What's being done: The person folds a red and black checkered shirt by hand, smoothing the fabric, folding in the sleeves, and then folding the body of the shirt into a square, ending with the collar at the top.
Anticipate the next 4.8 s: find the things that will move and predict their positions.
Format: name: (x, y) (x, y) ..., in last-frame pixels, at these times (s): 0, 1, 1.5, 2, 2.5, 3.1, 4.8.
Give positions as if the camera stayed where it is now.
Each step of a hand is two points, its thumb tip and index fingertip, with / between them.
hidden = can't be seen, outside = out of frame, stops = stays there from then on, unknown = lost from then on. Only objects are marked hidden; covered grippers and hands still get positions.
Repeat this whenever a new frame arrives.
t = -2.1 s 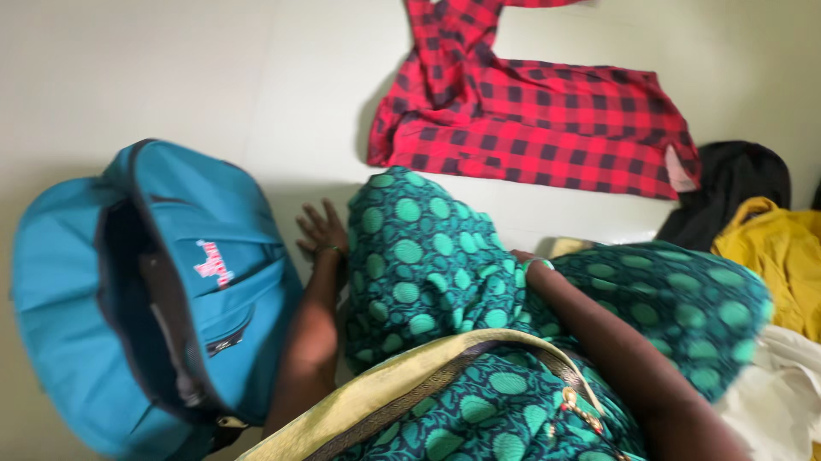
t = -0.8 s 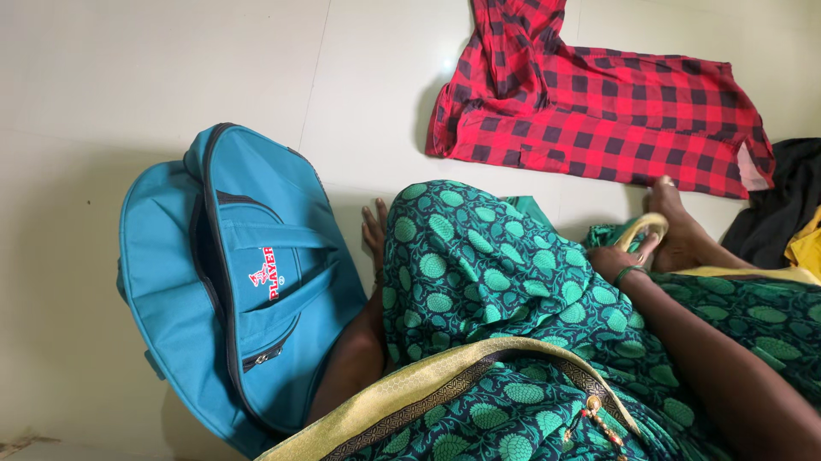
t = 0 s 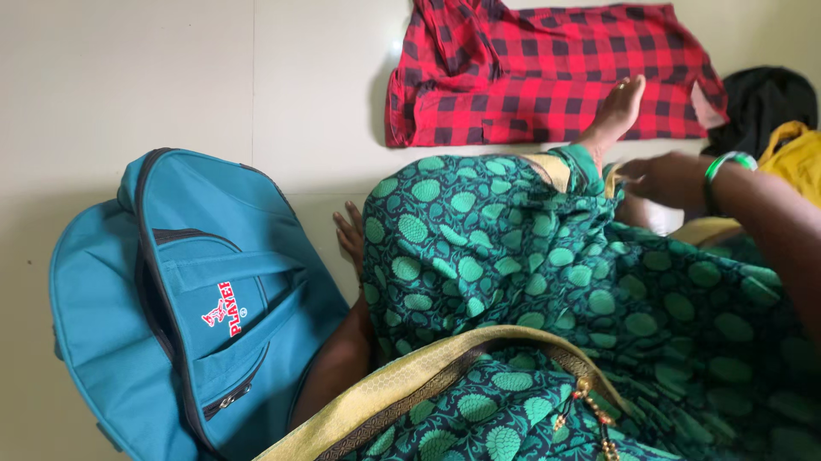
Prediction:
red and black checkered shirt: (545, 74) (545, 74) (545, 74) (545, 74) (545, 74) (545, 74) (505, 33)
left hand: (386, 225)/(365, 202) (360, 226)/(349, 206) (293, 183)/(280, 174) (464, 127)/(483, 111) (465, 98)/(470, 68) (437, 124)/(441, 92) (458, 100)/(455, 118)
right hand: (642, 195)/(628, 183) (600, 161)/(582, 133) (594, 157)/(591, 139) (580, 94)/(574, 88) (598, 91)/(601, 60) (614, 105)/(632, 73) outside

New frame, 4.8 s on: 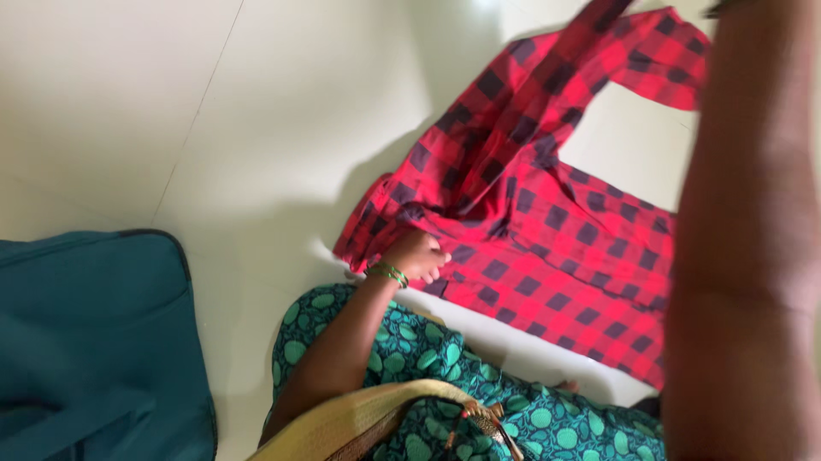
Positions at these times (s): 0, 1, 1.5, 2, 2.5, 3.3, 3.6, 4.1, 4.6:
red and black checkered shirt: (539, 218) (533, 244) (542, 234) (520, 210) (501, 192) (500, 187) (494, 186) (498, 192) (498, 192)
left hand: (450, 256)/(439, 268) (395, 204)/(377, 204) (389, 228)/(383, 217) (356, 214)/(356, 210) (438, 227)/(436, 210) (474, 226)/(486, 192) (408, 230)/(412, 196) (501, 259)/(519, 228) (375, 204)/(386, 169)
right hand: outside (713, 351)/(717, 357) (721, 329)/(714, 334) (638, 320)/(645, 315) (637, 319)/(647, 328) (661, 330)/(673, 332) (631, 308)/(634, 304) (509, 267)/(519, 237) (577, 284)/(599, 253)

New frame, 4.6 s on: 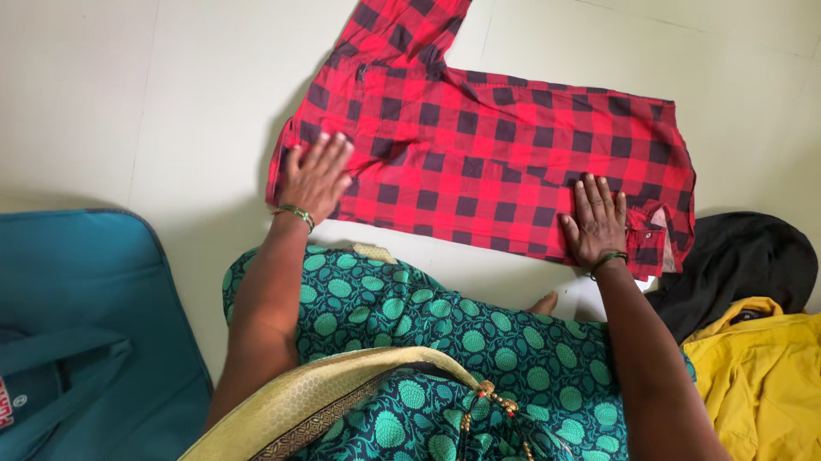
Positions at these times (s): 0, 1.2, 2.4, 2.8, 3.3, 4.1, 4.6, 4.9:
red and black checkered shirt: (475, 154) (475, 154) (475, 154) (475, 154) (475, 154) (480, 133) (500, 127) (499, 140)
left hand: (347, 176)/(350, 143) (431, 213)/(444, 177) (388, 115)/(389, 77) (372, 92)/(361, 48) (380, 96)/(370, 55) outside outside (354, 14)/outside
right hand: (564, 218)/(580, 183) (601, 236)/(618, 204) (576, 139)/(587, 97) (664, 123)/(691, 93) (661, 115)/(695, 90) (726, 60)/(725, 29) (714, 72)/(722, 60) (736, 117)/(727, 116)

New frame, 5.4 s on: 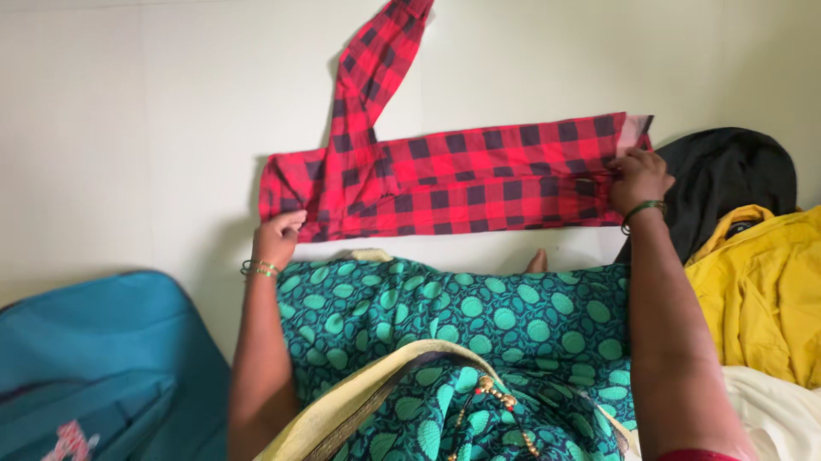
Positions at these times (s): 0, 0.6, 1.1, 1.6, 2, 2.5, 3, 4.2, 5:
red and black checkered shirt: (449, 179) (413, 179) (420, 176) (414, 180) (418, 182) (407, 189) (407, 189) (446, 186) (426, 187)
left hand: (293, 228)/(302, 214) (291, 179)/(282, 167) (287, 170)/(287, 162) (296, 170)/(295, 160) (303, 161)/(305, 148) (306, 163)/(273, 137) (292, 158)/(263, 139) (275, 172)/(261, 165) (265, 159)/(225, 151)
right hand: (621, 180)/(612, 169) (454, 116)/(449, 109) (379, 48)/(363, 28) (446, 249)/(435, 239) (383, 187)/(383, 168) (494, 133)/(509, 104) (606, 104)/(613, 97) (598, 165)/(603, 164) (582, 177)/(602, 153)

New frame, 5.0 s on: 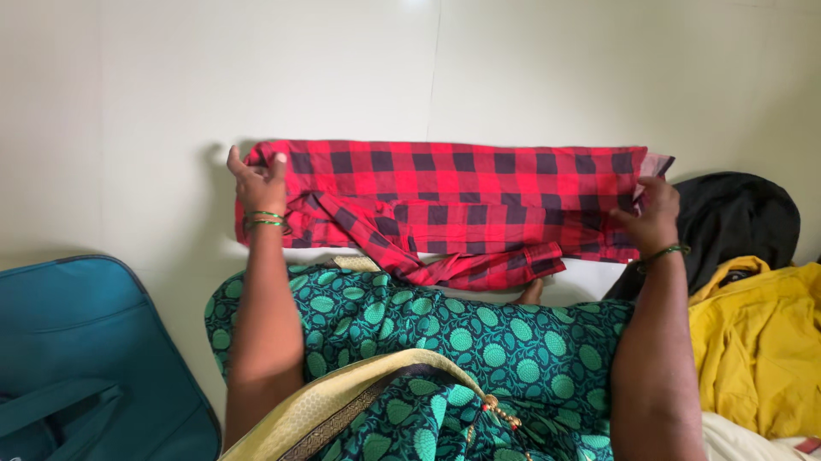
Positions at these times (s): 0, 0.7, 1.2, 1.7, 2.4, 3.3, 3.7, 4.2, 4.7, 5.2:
red and black checkered shirt: (449, 205) (466, 195) (459, 150) (433, 155) (445, 155) stops
left hand: (276, 160)/(233, 149) (279, 129)/(274, 106) (288, 136)/(263, 108) (326, 168)/(314, 138) (365, 141)/(360, 111) (353, 144)/(332, 104) (343, 191)/(318, 155) (396, 253)/(404, 225) (381, 231)/(374, 210) (390, 196)/(370, 164)
right hand: (616, 209)/(642, 186) (661, 122)/(660, 121) (512, 236)/(524, 198) outside (460, 161)/(453, 131) (630, 105)/(654, 77) (648, 176)/(665, 152) (625, 226)/(625, 221) (620, 220)/(618, 214) (596, 223)/(612, 176)

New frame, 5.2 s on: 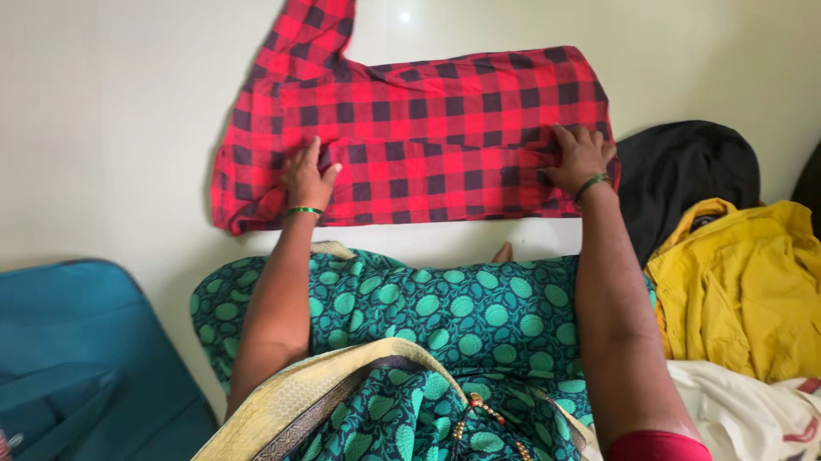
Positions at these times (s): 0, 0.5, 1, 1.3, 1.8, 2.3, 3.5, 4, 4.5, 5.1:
red and black checkered shirt: (410, 138) (402, 137) (414, 135) (413, 150) (408, 147) (407, 132) (381, 137) stops
left hand: (339, 168)/(315, 137) (341, 163)/(333, 151) (346, 226)/(364, 206) (346, 257)/(361, 246) (338, 207)/(340, 182) (286, 198)/(274, 168) (359, 190)/(363, 178) (363, 202)/(352, 163) (370, 209)/(362, 165) (415, 200)/(413, 167)
right hand: (546, 176)/(556, 127) (543, 166)/(545, 149) (574, 210)/(564, 199) (573, 238)/(566, 230) (579, 186)/(579, 168) (555, 170)/(571, 129) (423, 174)/(420, 162) (468, 184)/(476, 145) (539, 165)/(553, 141) (469, 186)/(503, 148)

